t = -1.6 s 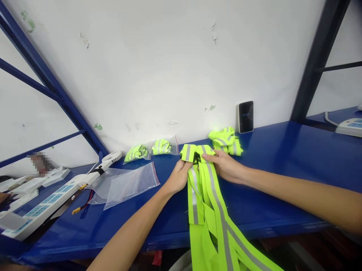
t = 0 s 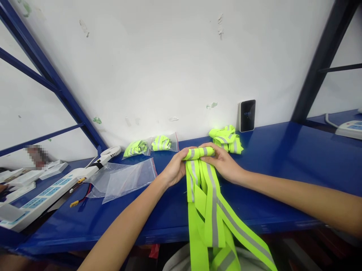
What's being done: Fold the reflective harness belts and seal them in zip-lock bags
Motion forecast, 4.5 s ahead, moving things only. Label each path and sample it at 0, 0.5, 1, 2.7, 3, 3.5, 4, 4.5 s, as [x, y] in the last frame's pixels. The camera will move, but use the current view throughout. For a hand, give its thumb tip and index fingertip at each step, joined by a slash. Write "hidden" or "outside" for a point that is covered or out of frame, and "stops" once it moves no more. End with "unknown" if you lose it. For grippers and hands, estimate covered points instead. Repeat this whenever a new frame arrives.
neon yellow reflective harness belt: [209, 199] [206, 195] [206, 190] [215, 180] [214, 179] [215, 179] [218, 175] [216, 175]
left hand: [188, 148]/[196, 148] [192, 153]/[185, 139] [195, 157]/[186, 138] [196, 171]/[209, 171] [196, 172]/[198, 181] [199, 171]/[200, 163] [203, 173]/[204, 176] [201, 173]/[194, 174]

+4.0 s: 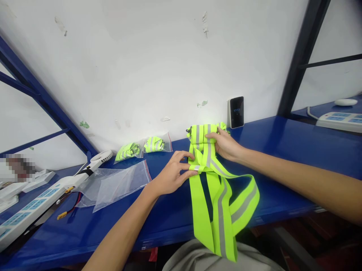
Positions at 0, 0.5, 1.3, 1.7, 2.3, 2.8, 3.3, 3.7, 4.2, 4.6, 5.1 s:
neon yellow reflective harness belt: [211, 173] [209, 173] [207, 173] [207, 165] [208, 163] [202, 163] [202, 171] [203, 174] [204, 178] [203, 174] [202, 172]
left hand: [196, 172]/[198, 175] [194, 172]/[188, 173] [188, 154]/[188, 162] [191, 160]/[188, 149] [200, 170]/[202, 160] [195, 161]/[189, 160] [193, 159]/[183, 141] [191, 158]/[179, 143] [182, 151]/[186, 148] [188, 156]/[181, 143] [191, 160]/[188, 148]
right hand: [205, 137]/[206, 129] [205, 136]/[206, 128] [204, 137]/[205, 128] [207, 134]/[208, 126] [208, 134]/[209, 126] [205, 134]/[207, 127] [202, 140]/[204, 131] [199, 148]/[196, 139] [201, 158]/[193, 153] [196, 160]/[192, 139] [196, 160]/[190, 146]

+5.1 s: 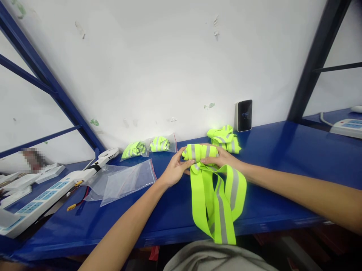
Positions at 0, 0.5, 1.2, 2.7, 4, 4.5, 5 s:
neon yellow reflective harness belt: [207, 173] [206, 172] [207, 173] [206, 169] [206, 165] [203, 166] [205, 170]
left hand: [197, 161]/[194, 149] [198, 163]/[193, 148] [197, 160]/[193, 157] [199, 159]/[201, 158] [202, 171]/[196, 145] [197, 164]/[194, 152] [195, 166]/[196, 157]
right hand: [202, 161]/[196, 147] [202, 162]/[197, 149] [197, 169]/[195, 154] [201, 161]/[198, 157] [204, 157]/[203, 154] [204, 161]/[196, 152] [206, 164]/[195, 155]

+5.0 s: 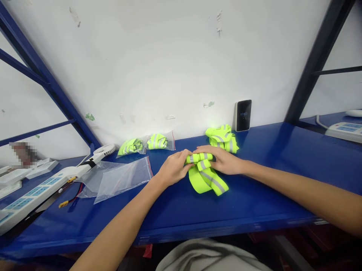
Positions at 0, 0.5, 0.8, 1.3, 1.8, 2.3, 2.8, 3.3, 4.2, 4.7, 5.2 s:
neon yellow reflective harness belt: [203, 169] [205, 173] [205, 174] [210, 176] [206, 169] [203, 166] [202, 166] [202, 163] [200, 167] [191, 170] [186, 168]
left hand: [192, 165]/[193, 156] [191, 168]/[193, 165] [196, 182]/[196, 167] [230, 205]/[208, 170] [203, 165]/[201, 160] [201, 159]/[199, 165] [200, 160]/[204, 162] [201, 166]/[200, 161] [204, 169]/[198, 156] [185, 155]/[185, 160] [175, 150]/[180, 150]
right hand: [203, 163]/[192, 154] [210, 169]/[196, 156] [210, 171]/[195, 160] [213, 171]/[196, 158] [215, 182]/[197, 160] [206, 176]/[196, 161] [207, 173]/[196, 156] [202, 170]/[194, 150] [201, 175]/[194, 156] [188, 172]/[186, 162] [179, 167]/[181, 160]

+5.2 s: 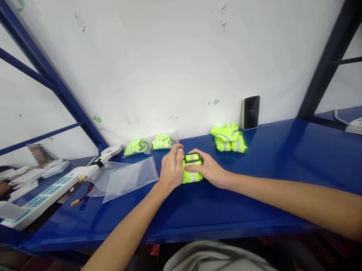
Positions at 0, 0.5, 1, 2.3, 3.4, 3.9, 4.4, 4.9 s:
neon yellow reflective harness belt: [192, 168] [198, 166] [200, 152] [201, 160] [185, 156] [168, 161] [180, 156] [190, 170]
clear zip-lock bag: [131, 178] [131, 178] [141, 173] [173, 161] [169, 161] [174, 161] [176, 151] [188, 166]
left hand: [180, 150]/[184, 149] [197, 165]/[196, 148] [161, 177]/[163, 152] [205, 170]/[215, 149] [193, 163]/[192, 141] [195, 165]/[207, 154] [196, 157]/[183, 126] [175, 144]/[178, 144]
right hand: [185, 168]/[186, 160] [191, 167]/[192, 158] [197, 148]/[200, 140] [197, 161]/[190, 150] [199, 170]/[190, 154] [197, 182]/[202, 180] [200, 152]/[197, 151] [206, 140]/[208, 142]

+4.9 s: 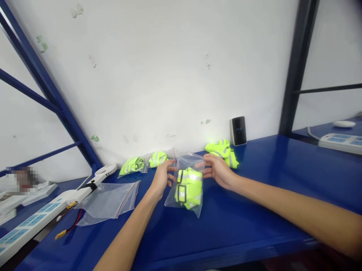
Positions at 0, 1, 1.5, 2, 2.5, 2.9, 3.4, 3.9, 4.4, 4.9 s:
neon yellow reflective harness belt: [188, 187] [188, 192] [195, 195] [210, 193] [211, 195] [212, 195] [212, 194] [212, 196] [212, 200] [211, 201]
clear zip-lock bag: [186, 184] [186, 189] [193, 192] [209, 190] [210, 192] [211, 192] [211, 192] [212, 194] [211, 197] [211, 197]
left hand: [172, 161]/[176, 161] [180, 167]/[178, 170] [181, 167]/[182, 169] [192, 172]/[190, 175] [188, 171]/[187, 171] [189, 171]/[187, 172] [190, 172]/[188, 173] [191, 173]/[189, 175] [191, 173]/[190, 175] [191, 175]/[190, 179]
right hand: [202, 157]/[204, 159] [198, 164]/[196, 158] [196, 173]/[198, 175] [200, 159]/[195, 159] [193, 170]/[193, 173] [194, 171]/[193, 173] [194, 172]/[193, 173] [195, 173]/[195, 175] stops

